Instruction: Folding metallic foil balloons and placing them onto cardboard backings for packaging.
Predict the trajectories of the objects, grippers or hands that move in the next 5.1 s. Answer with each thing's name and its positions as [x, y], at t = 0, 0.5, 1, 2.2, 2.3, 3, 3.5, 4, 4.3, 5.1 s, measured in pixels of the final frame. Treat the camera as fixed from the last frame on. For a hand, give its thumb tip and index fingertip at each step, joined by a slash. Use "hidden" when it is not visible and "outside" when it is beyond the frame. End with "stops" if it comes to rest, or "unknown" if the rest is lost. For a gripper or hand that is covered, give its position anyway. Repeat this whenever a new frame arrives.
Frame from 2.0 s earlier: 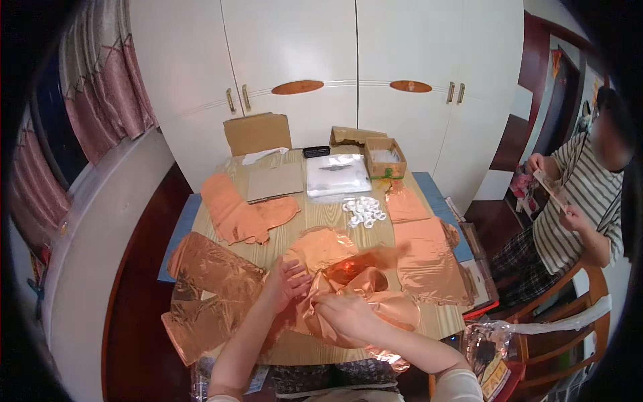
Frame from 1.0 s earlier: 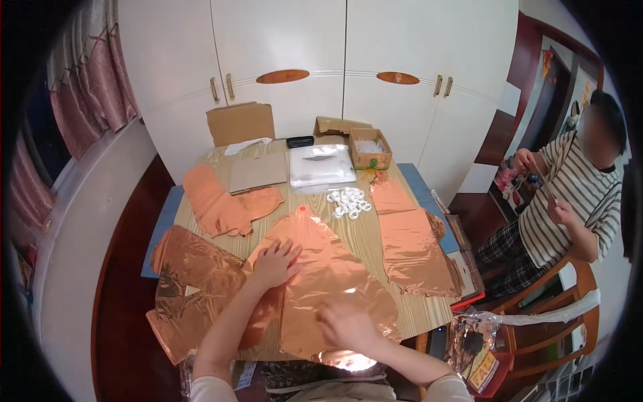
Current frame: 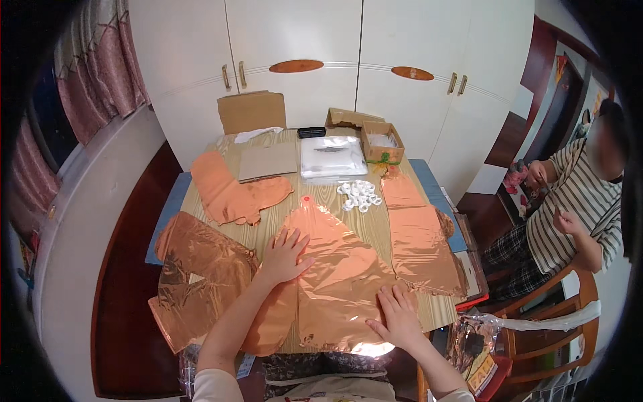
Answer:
wide rose-gold foil balloon: [340, 291] [338, 291] [325, 300] [343, 312] stops
L-shaped rose-gold foil balloon: [233, 195] [233, 195] [233, 195] [226, 196] [225, 196] [228, 195] [247, 131] [303, 143] [308, 260] [320, 249]
left hand: [312, 261]/[306, 236] [311, 264]/[305, 237] [255, 230]/[251, 213] [225, 227]/[224, 218] [225, 227]/[224, 218] [229, 228]/[224, 212] [237, 228]/[234, 221] [231, 227]/[230, 220] [246, 226]/[241, 227] [300, 274]/[303, 260]
right hand: [368, 322]/[381, 292] [363, 324]/[381, 293] [304, 278]/[301, 246] [237, 212]/[238, 211] [236, 213]/[236, 212] [232, 216]/[239, 211] [250, 104]/[255, 105] [305, 169]/[283, 150] [337, 307]/[320, 286] [320, 351]/[316, 338]

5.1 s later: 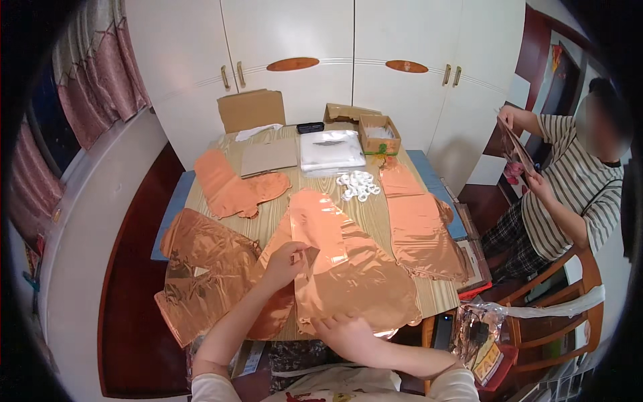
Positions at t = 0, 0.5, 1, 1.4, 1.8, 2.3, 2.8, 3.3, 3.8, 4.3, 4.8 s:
left hand: [301, 260]/[304, 245] [298, 261]/[306, 248] [323, 285]/[319, 253] [323, 287]/[321, 255] [323, 290]/[321, 256] [324, 291]/[321, 257] [323, 292]/[320, 259] [323, 292]/[321, 260] [323, 291]/[321, 259] [323, 291]/[319, 260] [338, 264]/[333, 242]
right hand: [322, 334]/[318, 320] [361, 254]/[353, 242] [357, 253]/[353, 239] [358, 253]/[353, 242] [359, 252]/[355, 244] [359, 253]/[355, 243] [337, 250]/[336, 244] [351, 239]/[360, 231] [358, 258]/[349, 247] [345, 266]/[337, 251] [342, 265]/[335, 251]

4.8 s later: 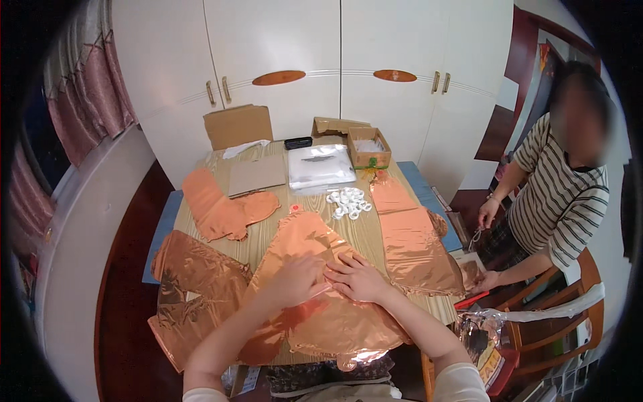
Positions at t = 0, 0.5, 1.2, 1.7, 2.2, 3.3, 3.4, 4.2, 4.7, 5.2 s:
wide rose-gold foil balloon: [340, 322] [340, 322] [346, 314] [337, 315] [332, 316] [333, 317] [334, 318] [312, 318] stops
left hand: [330, 286]/[324, 263] [334, 278]/[331, 251] unknown
right hand: [334, 286]/[327, 272] [334, 301]/[328, 283] [399, 344]/[406, 329] [384, 330]/[389, 307] [401, 315]/[410, 299] [390, 335]/[403, 303] [399, 341]/[406, 318] [334, 358]/[328, 347] [331, 361]/[339, 337] [337, 361]/[346, 333]

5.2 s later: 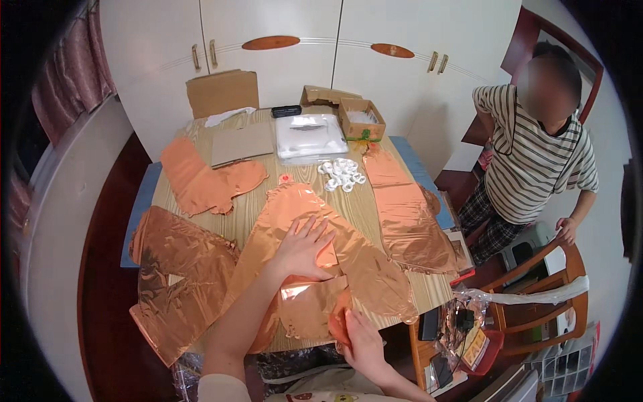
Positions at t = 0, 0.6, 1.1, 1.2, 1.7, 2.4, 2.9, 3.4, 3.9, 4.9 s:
left hand: [327, 277]/[331, 230] [328, 278]/[332, 230] [326, 275]/[332, 230] [324, 273]/[331, 231] [325, 272]/[333, 231] [333, 278]/[334, 230] [332, 269]/[333, 230] [326, 250]/[331, 231] [318, 262]/[325, 235] [308, 290]/[321, 250]
right hand: [338, 343]/[348, 314] [325, 345]/[321, 323] [357, 317]/[350, 291] [354, 318]/[345, 290] [344, 321]/[343, 286] [345, 305]/[333, 281] [354, 303]/[338, 281] [354, 302]/[337, 280] [357, 300]/[337, 281] [334, 329]/[344, 293]

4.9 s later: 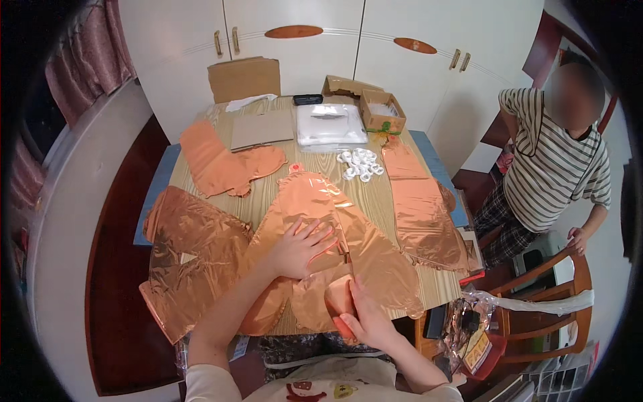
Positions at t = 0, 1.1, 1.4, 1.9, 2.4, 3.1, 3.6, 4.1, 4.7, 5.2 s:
wide rose-gold foil balloon: [323, 291] [320, 294] [320, 295] [323, 295] [320, 296] [329, 305] stops
left hand: [318, 276]/[335, 238] [321, 275]/[333, 237] [331, 281]/[337, 238] [333, 280]/[350, 263] [333, 282]/[349, 268] [335, 292]/[350, 268] [335, 293]/[350, 265] stops
right hand: [341, 316]/[354, 281] [320, 328]/[340, 288] [319, 325]/[335, 289] [318, 326]/[334, 288] [316, 326]/[335, 289] [354, 326]/[350, 293] [362, 328]/[357, 324] [364, 339]/[363, 330] [354, 301]/[354, 274] [355, 296]/[358, 293]

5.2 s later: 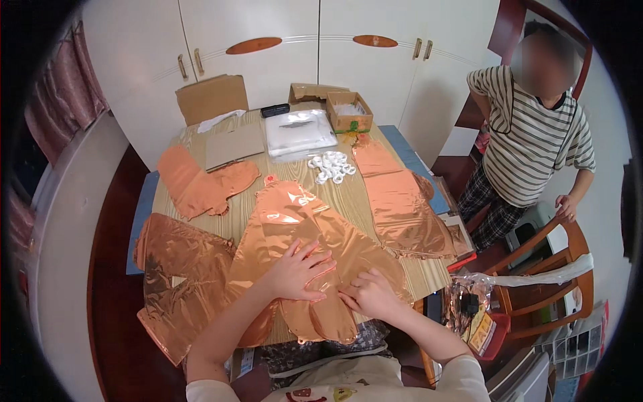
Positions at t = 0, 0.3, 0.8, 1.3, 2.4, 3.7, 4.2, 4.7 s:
V-shaped rose-gold foil balloon: [362, 257] [357, 251] [357, 251] [356, 252] [343, 240] [358, 255] stops
left hand: [323, 297]/[333, 263] [324, 296]/[332, 262] [322, 277]/[323, 246] [320, 287]/[324, 253] [322, 298]/[322, 255] [322, 298]/[326, 257] [322, 298]/[324, 256] [322, 297]/[321, 253]
right hand: [343, 296]/[345, 293] [339, 285]/[338, 277] [334, 290]/[335, 280] [330, 291]/[329, 281] [390, 281]/[401, 254] [365, 309]/[369, 289] [386, 280]/[404, 250] [385, 280]/[401, 253]

